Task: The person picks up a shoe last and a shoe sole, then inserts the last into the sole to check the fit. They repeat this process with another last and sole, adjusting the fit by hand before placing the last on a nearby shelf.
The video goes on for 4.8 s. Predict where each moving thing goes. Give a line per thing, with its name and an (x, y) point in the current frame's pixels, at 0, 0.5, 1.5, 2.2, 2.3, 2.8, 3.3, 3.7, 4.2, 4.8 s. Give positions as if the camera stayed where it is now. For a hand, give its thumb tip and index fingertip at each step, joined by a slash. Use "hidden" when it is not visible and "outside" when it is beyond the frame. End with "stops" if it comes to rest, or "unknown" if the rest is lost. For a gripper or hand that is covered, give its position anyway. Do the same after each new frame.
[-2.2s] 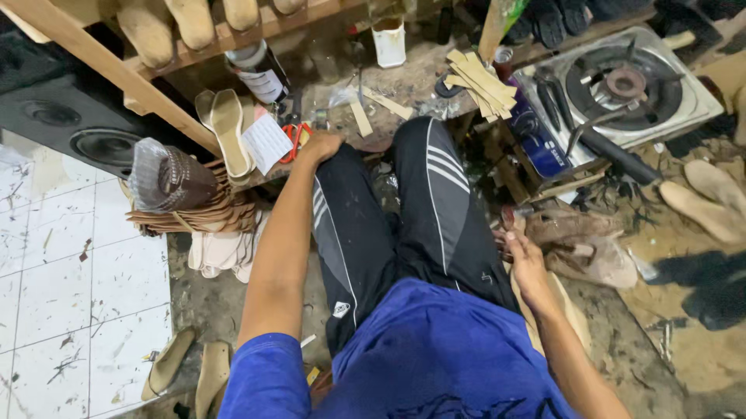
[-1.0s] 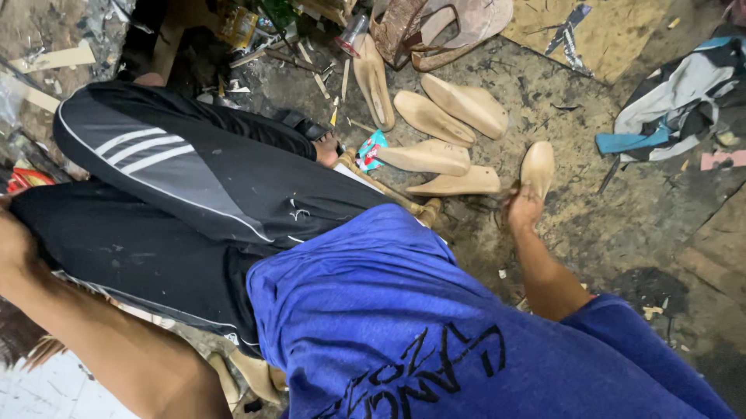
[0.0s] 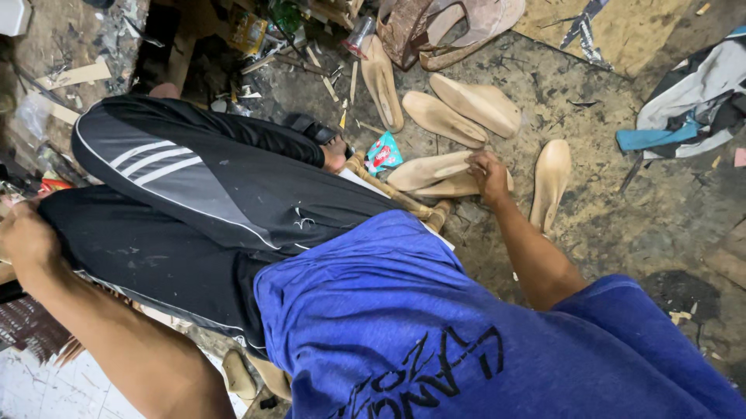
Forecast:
wooden shoe last: (549, 183) (553, 174) (549, 173) (550, 173) (550, 173) (550, 173) (549, 173) (517, 78) (186, 49) (169, 99)
wooden shoe last: (434, 171) (416, 163) stops
wooden shoe last with size marking: (457, 186) (457, 186) (457, 186) (445, 194) (461, 182) (145, 176) (68, 236) (5, 241) outside outside
left hand: (19, 198)/(46, 186) (32, 194)/(60, 181) (38, 189)/(64, 186) (48, 171)/(71, 172) (58, 169)/(69, 159) (180, 158)/(239, 111) (107, 177)/(155, 132) (69, 174)/(105, 127) (82, 225)/(86, 196) (125, 218)/(100, 231)
right hand: (467, 161)/(465, 152) (523, 176)/(544, 152) (516, 189)/(543, 167) (468, 188)/(469, 187) (495, 178)/(491, 171) (401, 161)/(404, 104) (514, 161)/(525, 157) (533, 92)/(520, 98) (264, 113)/(227, 49) (210, 137)/(177, 86)

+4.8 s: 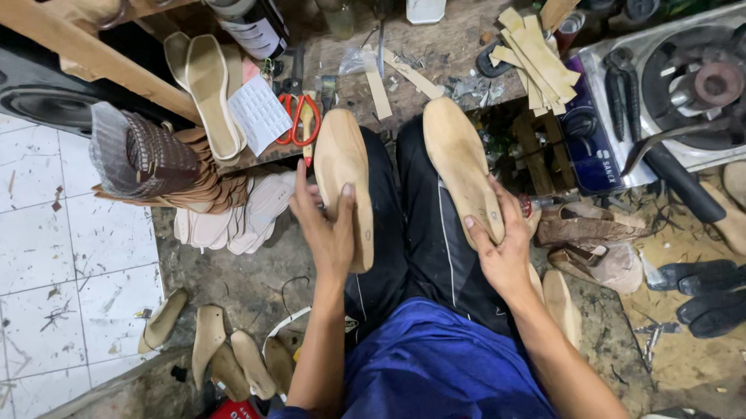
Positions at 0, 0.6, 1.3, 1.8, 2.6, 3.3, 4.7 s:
wooden shoe last: (463, 169) (546, 295) (493, 301) (494, 302) hidden hidden hidden
wooden shoe last with size marking: (344, 186) (320, 204) (301, 194) (268, 204) (339, 182) (273, 155) (305, 246)
pale wooden shoe last: (562, 307) (562, 307) (562, 307) (552, 311) (538, 271) (463, 203) (488, 188)
left hand: (348, 196)/(304, 174) (341, 257)/(315, 244) (321, 247)/(290, 231) (289, 253)/(255, 238) (368, 240)/(328, 218) (296, 190)/(285, 179) (329, 254)/(327, 246)
right hand: (471, 221)/(492, 181) (536, 302)/(539, 295) (524, 314)/(529, 304) (574, 324)/(568, 329) (544, 322)/(545, 302) (473, 250)/(481, 195) (502, 238)/(510, 181)

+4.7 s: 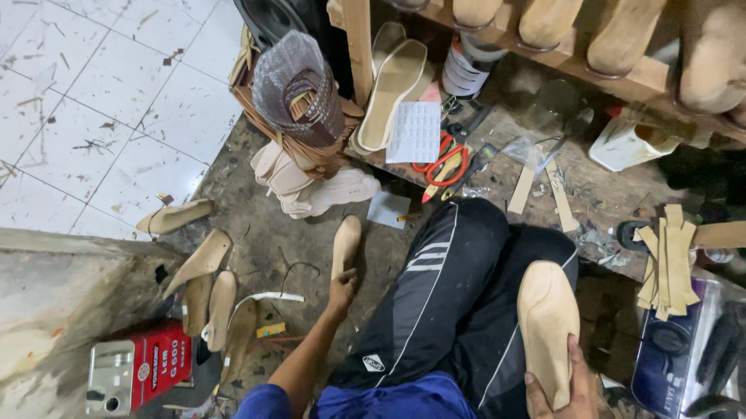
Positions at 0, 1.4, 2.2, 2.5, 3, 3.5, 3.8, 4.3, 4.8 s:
pale wooden shoe last: (548, 329) (525, 285) (528, 283) (526, 283) (535, 281) (595, 328) (587, 327) (548, 374) (530, 409)
tan insole with white edge: (390, 93) (397, 80) (397, 72) (397, 93) stops
left hand: (360, 272)/(361, 262) (392, 129)/(383, 103) (400, 117)/(385, 83) (428, 164)/(413, 127) (473, 233)/(480, 197) (416, 168)/(400, 159) (390, 162)/(381, 154) (474, 185)/(463, 171) (564, 224)/(549, 203)
right hand: (532, 382)/(576, 341) (518, 330)/(548, 288) (520, 328)/(550, 286) (518, 328)/(549, 285) (525, 327)/(560, 286) (564, 362)/(620, 340) (556, 358)/(607, 339) (530, 406)/(579, 380) outside

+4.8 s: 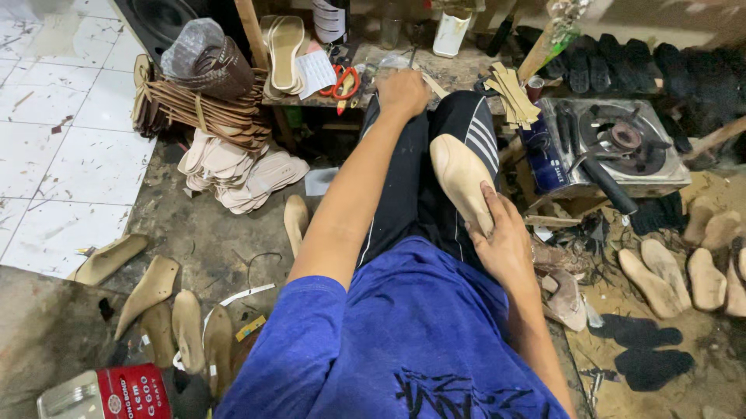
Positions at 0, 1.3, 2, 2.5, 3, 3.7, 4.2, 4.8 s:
pale wooden shoe last: (462, 183) (455, 189) (452, 177) (436, 157) (412, 131) (402, 160) (399, 165) (405, 161)
left hand: (430, 82)/(417, 79) (407, 156)/(408, 133) (404, 157)/(407, 135) (373, 145)/(378, 140) (348, 148)/(341, 140) (349, 162)/(336, 137) (340, 163)/(332, 140) (340, 166)/(336, 144)
right hand: (469, 225)/(486, 182) (465, 225)/(472, 180) (464, 221)/(470, 177) (449, 201)/(448, 165) (448, 135)/(459, 108) (616, 40)/(631, 25) (646, 18)/(676, 8) (565, 73)/(556, 80)

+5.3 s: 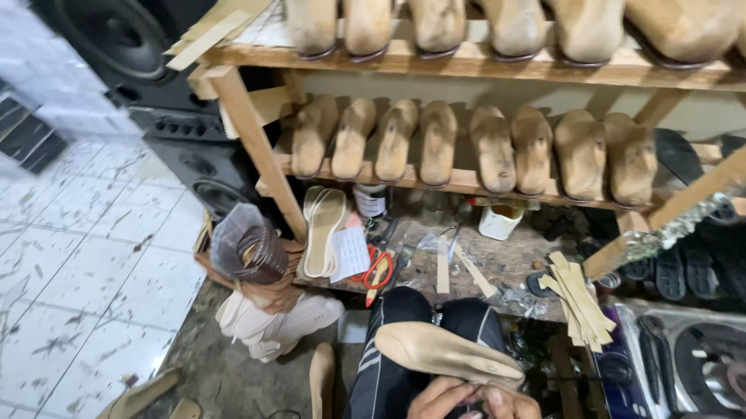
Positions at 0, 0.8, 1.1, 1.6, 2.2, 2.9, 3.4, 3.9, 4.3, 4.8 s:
pale wooden shoe last: (446, 353) (446, 353) (446, 353) (446, 353) (447, 356) (439, 360) (442, 352) (470, 356) (423, 353) (386, 384)
left hand: (473, 408)/(471, 387) (444, 403)/(442, 393) (442, 401)/(437, 399) (446, 403)/(437, 396) (376, 352)/(378, 344) (388, 334)/(390, 319) (398, 383)/(373, 348) (414, 388)/(393, 348) (380, 378)/(361, 341) (356, 394)/(341, 351)
right hand: (491, 381)/(482, 386) (487, 376)/(466, 388) (494, 374)/(465, 391) (477, 390)/(468, 398) (525, 356)/(522, 337) (512, 370)/(502, 357) (529, 370)/(526, 345) (563, 386)/(552, 356) (465, 383)/(488, 366) outside/(447, 395)

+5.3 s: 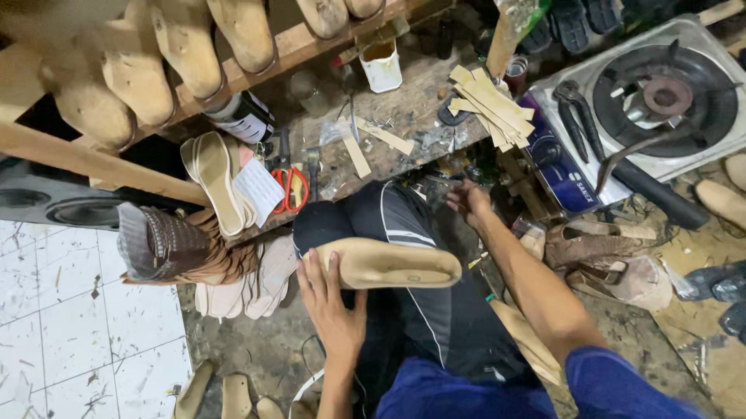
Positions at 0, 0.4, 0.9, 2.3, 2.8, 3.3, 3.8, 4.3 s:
pale wooden shoe last: (385, 264) (389, 278) (393, 261) (398, 242) (388, 245) (395, 236) (348, 262) (351, 267)
brown shoe sole: hidden hidden (466, 201) (340, 338) (333, 333) (318, 253) stops
tan shoe sole with brown edge: hidden hidden (469, 198) (257, 167) (219, 186) stops
left hand: (361, 285)/(334, 253) (359, 293)/(341, 256) (366, 280)/(345, 246) (291, 313)/(287, 297) (326, 322)/(329, 297) (278, 256)/(314, 214) (322, 273)/(328, 217) (323, 279)/(342, 222)
right hand: (461, 179)/(455, 172) (457, 133)/(442, 132) (479, 226)/(479, 221) (320, 169)/(322, 158) (426, 281)/(388, 230) (404, 277)/(410, 235) (374, 311)/(373, 259) (375, 319)/(373, 266)

